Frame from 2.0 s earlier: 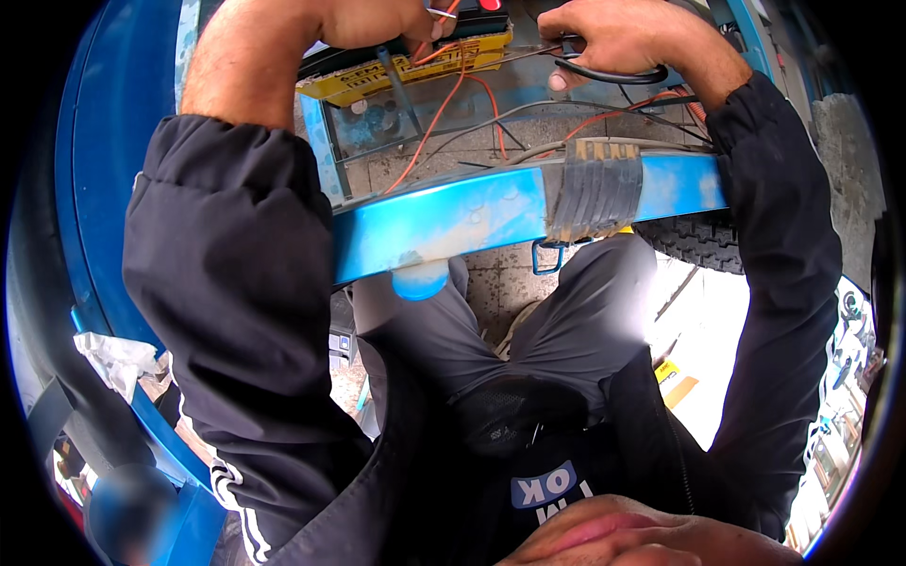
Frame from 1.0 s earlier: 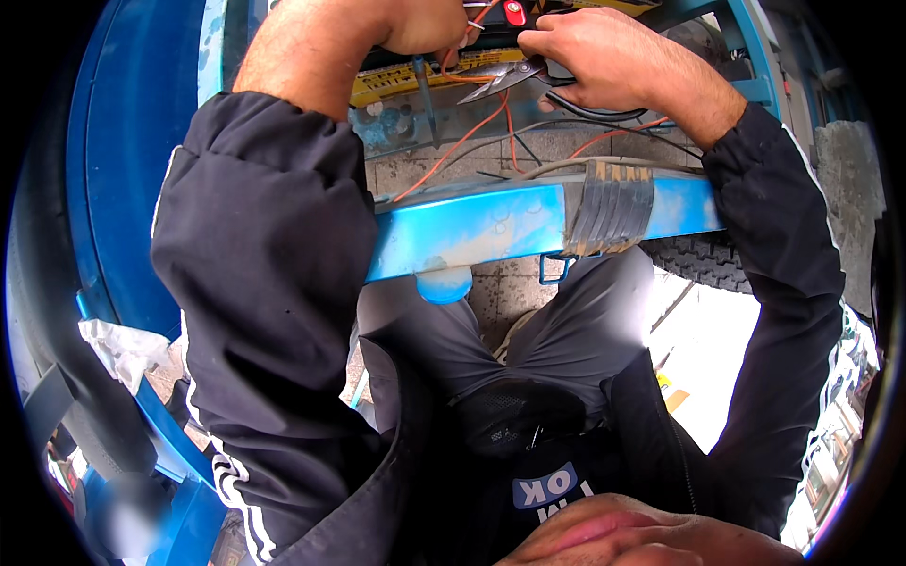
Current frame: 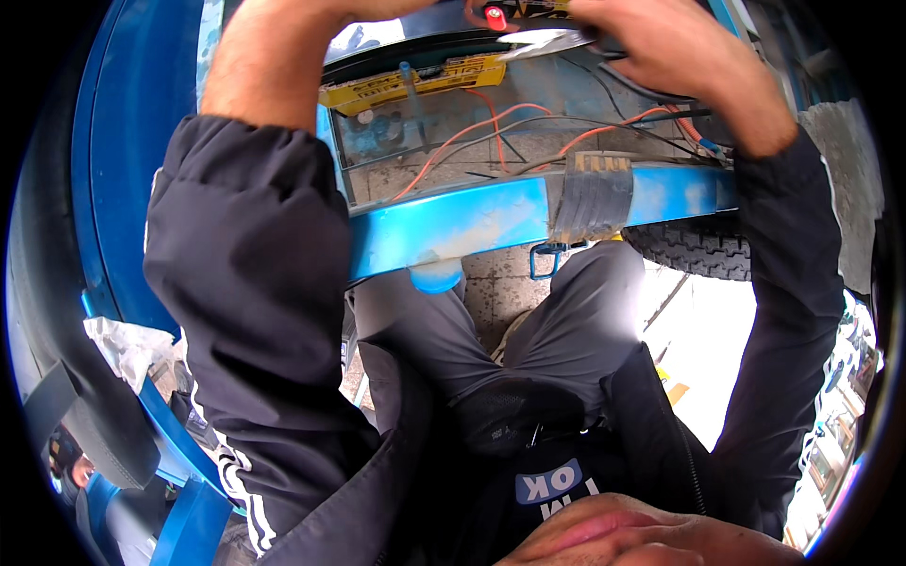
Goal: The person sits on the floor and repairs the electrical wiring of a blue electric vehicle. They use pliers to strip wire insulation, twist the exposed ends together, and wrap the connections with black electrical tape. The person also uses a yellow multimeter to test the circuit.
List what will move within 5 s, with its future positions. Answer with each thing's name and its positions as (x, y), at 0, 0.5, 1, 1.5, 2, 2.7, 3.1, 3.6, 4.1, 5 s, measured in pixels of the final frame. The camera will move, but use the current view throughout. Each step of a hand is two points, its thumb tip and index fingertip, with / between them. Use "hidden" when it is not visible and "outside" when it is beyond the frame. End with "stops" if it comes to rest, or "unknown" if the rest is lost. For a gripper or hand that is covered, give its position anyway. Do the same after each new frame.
black-handled metal scissors: (583, 37) (663, 18) (682, 40) (684, 41) (685, 42) (671, 28) (671, 34) (669, 41) (457, 33) (436, 50)
white two-wire connector: (492, 17) (511, 13) (531, 9) (528, 93) (530, 98) (521, 103) (475, 86) (286, 76) (276, 86) (265, 96)
long orange wire: (464, 133) (464, 133) (464, 133) (456, 147) (443, 148) (435, 153) (498, 104) (429, 123) (345, 156) (343, 158)
orange battery lead wire: (416, 11) (368, 15) (370, 9) (373, 1) (373, 1) (373, 1) (373, 1) (373, 1) hidden hidden
left hand: outside outside (542, 23)/(537, 19) (516, 98)/(512, 93) (513, 108)/(527, 101) (517, 115)/(510, 108) (483, 104)/(479, 94) (326, 74)/(344, 61) (314, 83)/(339, 68) (332, 80)/(351, 81)
right hand: (623, 50)/(614, 30) (643, 9)/outside outside outside outside outside outside outside (495, 56)/(474, 10) (481, 76)/(456, 36)

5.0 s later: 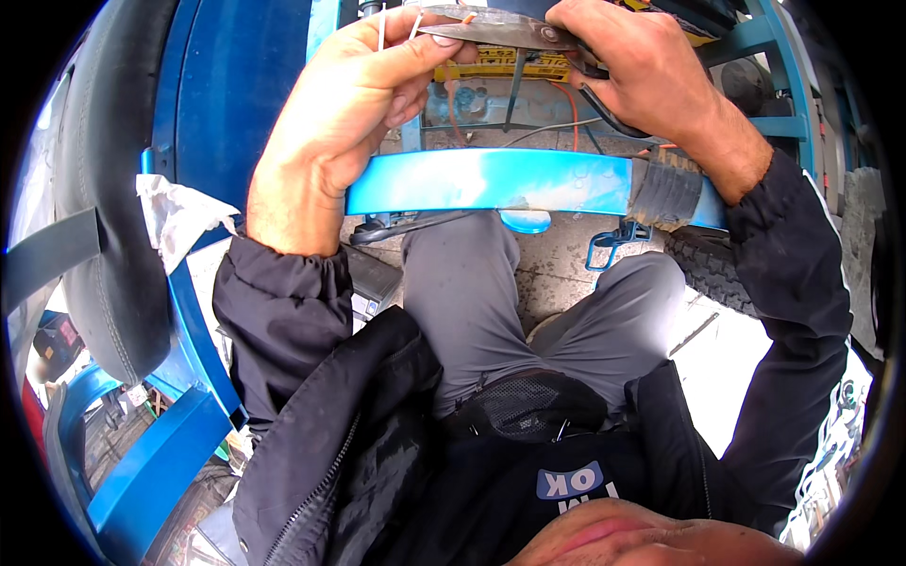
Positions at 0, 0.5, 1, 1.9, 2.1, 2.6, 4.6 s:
black-handled metal scissors: (548, 34) (550, 36) (551, 36) (563, 59) (572, 65) (555, 40) (642, 306)
white two-wire connector: (388, 30) (397, 27) (404, 25) (415, 27) (420, 30) (403, 29) (494, 255)
left hand: (457, 32)/(468, 40) (454, 45)/(467, 40) (460, 46)/(469, 40) (472, 38)/(477, 47) (476, 40)/(477, 51) (464, 51)/(480, 44) (542, 285)/(568, 246)
right hand: (581, 66)/(568, 26) (578, 81)/(558, 25) (577, 84)/(556, 27) (581, 87)/(557, 69) (585, 92)/(569, 80) (587, 80)/(564, 35) (603, 324)/(643, 295)

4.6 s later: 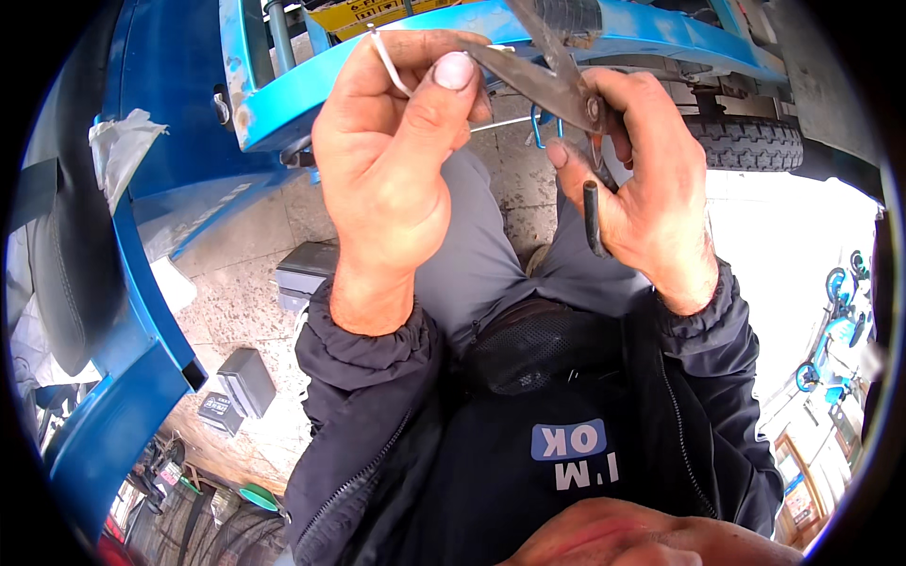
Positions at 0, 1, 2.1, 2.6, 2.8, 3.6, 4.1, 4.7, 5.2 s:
black-handled metal scissors: (590, 109) (669, 182) (692, 256) (703, 217) (723, 220) (699, 231) (707, 246) (694, 278) (707, 241)
white two-wire connector: (392, 68) (612, 194) (640, 189) (648, 222) (670, 214) (718, 270) (711, 305) (669, 329) (627, 323)
left hand: (450, 75)/(463, 42) (669, 213)/(665, 171) (690, 210)/(680, 211) (667, 139)/(675, 164) (671, 150)/(685, 143) (722, 286)/(754, 211) (700, 273)/(717, 264) (700, 276)/(677, 262) (638, 278)/(636, 272)
right hand: (563, 154)/(581, 88) (641, 218)/(677, 160) (665, 264)/(665, 223) (690, 241)/(692, 195) (702, 240)/(705, 193) (675, 257)/(711, 209) (692, 255)/(726, 215) (679, 317)/(675, 293) (698, 251)/(690, 237)

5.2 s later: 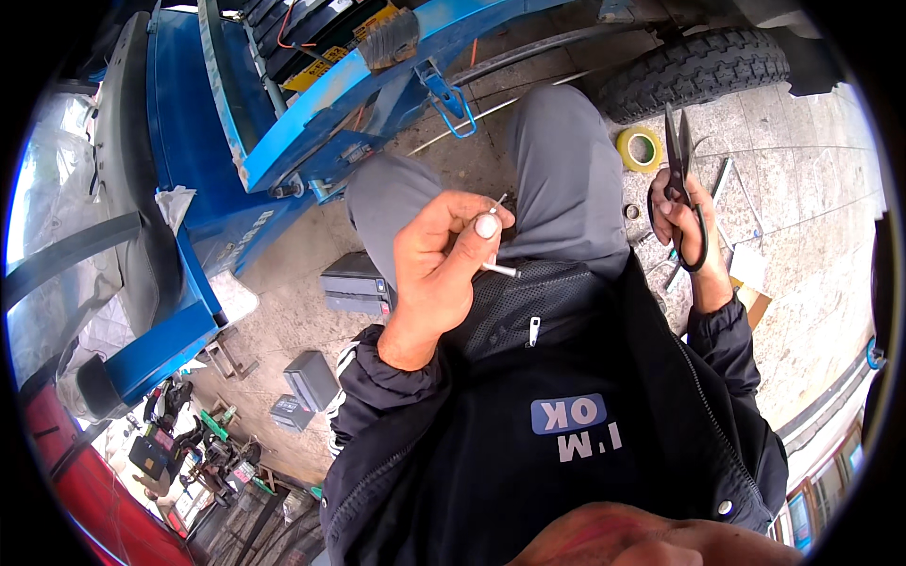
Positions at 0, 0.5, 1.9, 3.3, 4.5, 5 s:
black-handled metal scissors: (678, 184) (634, 221) hidden hidden hidden hidden
white two-wire connector: (494, 266) (464, 191) hidden hidden (297, 74) (298, 66)
long orange wire: hidden hidden (371, 85) (302, 89) (297, 98) (291, 100)
left hand: (489, 222)/(497, 218) (456, 206)/(449, 189) (411, 32)/(414, 34) (260, 57)/(262, 61) (269, 60)/(273, 61) (268, 60)/(271, 61)
right hand: (668, 197)/(660, 185) (635, 207)/(639, 195) unknown

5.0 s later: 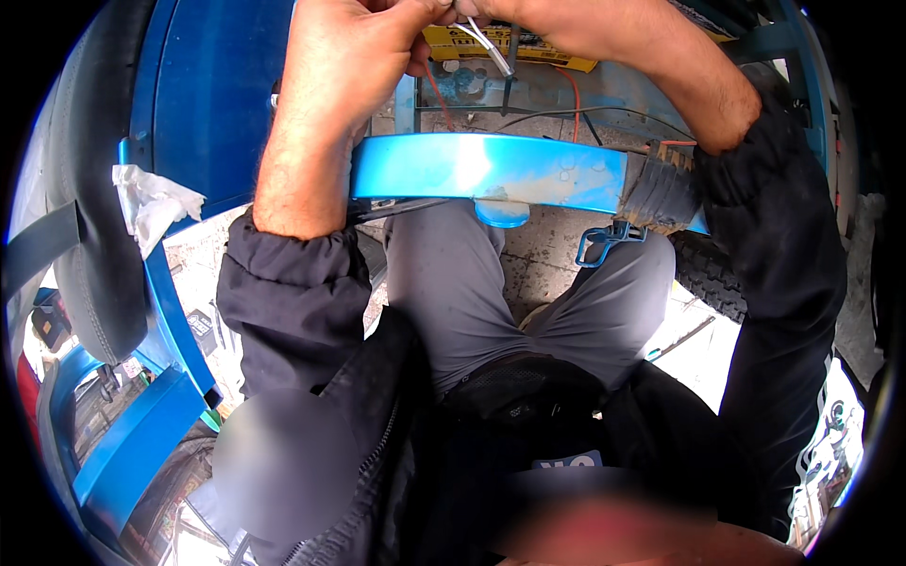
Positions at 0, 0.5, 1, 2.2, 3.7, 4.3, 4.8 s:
white two-wire connector: (486, 44) (486, 49) (472, 54) (475, 53) (508, 31) (485, 31) (481, 30)
left hand: outside outside outside/(448, 4) outside/(451, 10) (466, 4)/(460, 16) (469, 10)/(461, 17) (461, 7)/(456, 22)
right hand: outside (475, 2)/outside (461, 0)/outside outside outside outside outside

